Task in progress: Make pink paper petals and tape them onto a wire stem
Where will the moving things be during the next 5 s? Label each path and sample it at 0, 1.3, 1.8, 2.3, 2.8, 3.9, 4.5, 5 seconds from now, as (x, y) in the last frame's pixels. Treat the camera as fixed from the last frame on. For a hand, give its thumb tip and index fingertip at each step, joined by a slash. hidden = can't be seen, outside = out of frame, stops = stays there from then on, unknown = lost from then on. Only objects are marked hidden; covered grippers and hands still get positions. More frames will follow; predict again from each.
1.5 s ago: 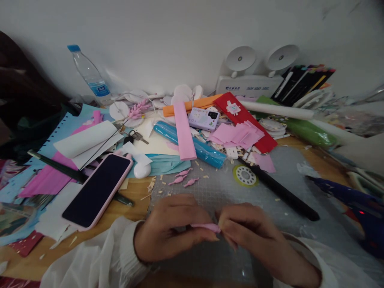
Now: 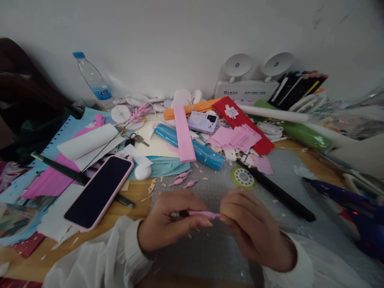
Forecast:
twisted pink paper petal: (207, 214) (211, 206) (209, 203) (211, 205) (208, 207) (209, 206) (208, 219) (215, 204)
left hand: (213, 222)/(213, 218) (205, 210)/(205, 206) (204, 208)/(204, 204) (202, 208)/(206, 202) (205, 210)/(204, 211) (203, 210)/(209, 212) (207, 214)/(202, 231) (203, 203)/(205, 211)
right hand: (223, 214)/(217, 221) (239, 177)/(242, 197) (231, 179)/(242, 208) (224, 186)/(217, 193) (207, 201)/(210, 208) (208, 201)/(214, 210) (214, 221)/(210, 226) (208, 201)/(211, 206)

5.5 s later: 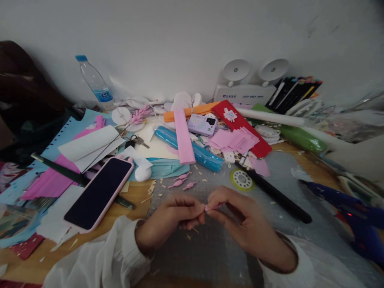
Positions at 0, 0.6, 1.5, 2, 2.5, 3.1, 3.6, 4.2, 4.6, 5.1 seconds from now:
twisted pink paper petal: (208, 208) (206, 207) (214, 215) (212, 207) (203, 214) (201, 200) (206, 206) (203, 205) (211, 211) (210, 212)
left hand: (206, 206)/(202, 226) (213, 208)/(210, 209) (224, 227)/(216, 213) (216, 217)/(203, 220) (201, 219)/(198, 226) (201, 191)/(201, 214) (200, 209)/(213, 204) (207, 206)/(208, 207) (209, 217)/(214, 213) (209, 224)/(205, 221)
right hand: (209, 209)/(210, 214) (215, 208)/(208, 213) (210, 202)/(213, 204) (239, 184)/(237, 198) (210, 217)/(207, 212) (210, 207)/(204, 210) (211, 200)/(221, 221) (212, 205)/(220, 223) (211, 195)/(216, 220) (208, 213)/(209, 219)

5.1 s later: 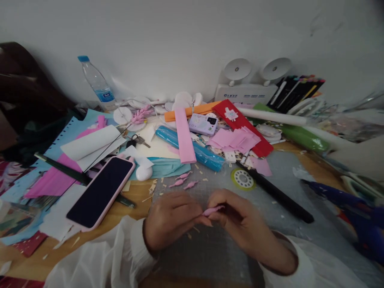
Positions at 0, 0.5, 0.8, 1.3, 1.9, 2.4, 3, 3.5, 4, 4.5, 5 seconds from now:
twisted pink paper petal: (211, 211) (186, 182) (190, 183) (188, 184) (188, 184) (188, 184) hidden hidden hidden hidden hidden
pink paper flower on wire stem: (139, 116) (139, 116) (139, 116) (139, 116) (137, 114) (115, 87) (218, 195) (217, 162) (227, 164) (234, 174) (257, 205)
left hand: (210, 222)/(206, 221) (182, 188)/(186, 199) (189, 190)/(188, 195) (151, 162)/(154, 158) (129, 132)/(126, 127) (86, 113)/(88, 114) outside (196, 232)/(201, 252) (204, 230)/(213, 258) (217, 224)/(219, 224) (224, 242)/(228, 232)
right hand: (209, 212)/(210, 218) (222, 193)/(223, 198) (232, 189)/(239, 210) (217, 192)/(231, 217) (208, 194)/(228, 214) (209, 193)/(226, 216) (217, 210)/(208, 209) (225, 192)/(219, 201) (224, 231)/(208, 220) (211, 210)/(220, 219) (207, 255)/(210, 261)

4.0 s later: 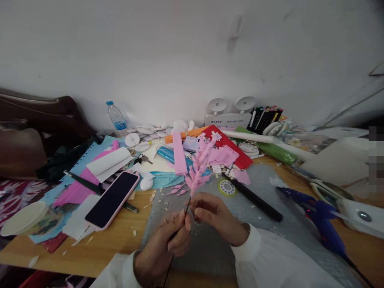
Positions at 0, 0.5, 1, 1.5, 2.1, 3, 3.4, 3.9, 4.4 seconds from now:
twisted pink paper petal: hidden hidden hidden hidden (191, 186) (206, 185) (204, 194) (204, 193) (202, 192)
pink paper flower on wire stem: (198, 168) (205, 176) (211, 188) (197, 175) (175, 162) (180, 161) (197, 168) stops
left hand: (186, 215)/(191, 232) (195, 211)/(198, 213) (196, 217)/(198, 210) (189, 201)/(189, 210) (173, 180)/(174, 189) (177, 187)/(180, 181) (193, 201)/(196, 187) (198, 197)/(202, 196) (192, 196)/(196, 203)
right hand: (195, 210)/(190, 210) (192, 202)/(200, 211) (185, 226)/(189, 235) (189, 214)/(188, 217) (202, 182)/(199, 188) (202, 182)/(203, 181) (201, 194)/(202, 188) (199, 194)/(199, 189) (198, 192)/(197, 190)

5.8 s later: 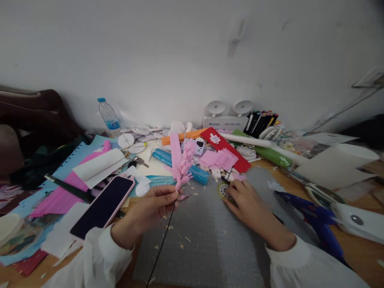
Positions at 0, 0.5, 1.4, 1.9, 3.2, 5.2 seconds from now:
pink paper flower on wire stem: (185, 166) (182, 155) (195, 166) (203, 173) (181, 167) (183, 157)
yellow-green tape roll: (226, 191) (202, 205) (187, 239) hidden (197, 212) (201, 234)
right hand: (225, 197)/(225, 197) (211, 217)/(203, 210) (216, 228)/(195, 228) (199, 230)/(191, 208) (217, 208)/(210, 211) (214, 237)/(202, 237)

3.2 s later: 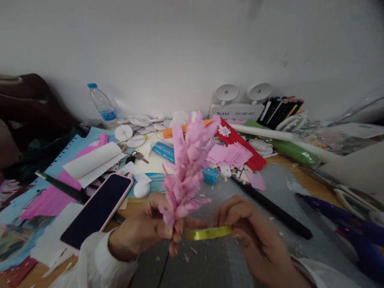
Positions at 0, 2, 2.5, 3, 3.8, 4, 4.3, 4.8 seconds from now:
pink paper flower on wire stem: (187, 172) (189, 157) (189, 157) (195, 158) (190, 174) (199, 195) (223, 221) (200, 205)
yellow-green tape roll: (209, 233) (215, 264) (213, 263) (212, 259) (209, 252) (214, 273) outside outside
left hand: (173, 234)/(173, 232) (189, 229)/(188, 234) (189, 230)/(189, 231) (191, 231)/(191, 235) (174, 255)/(177, 259) outside unknown
right hand: (238, 231)/(227, 232) (239, 284)/(216, 267) (228, 287)/(219, 268) unknown

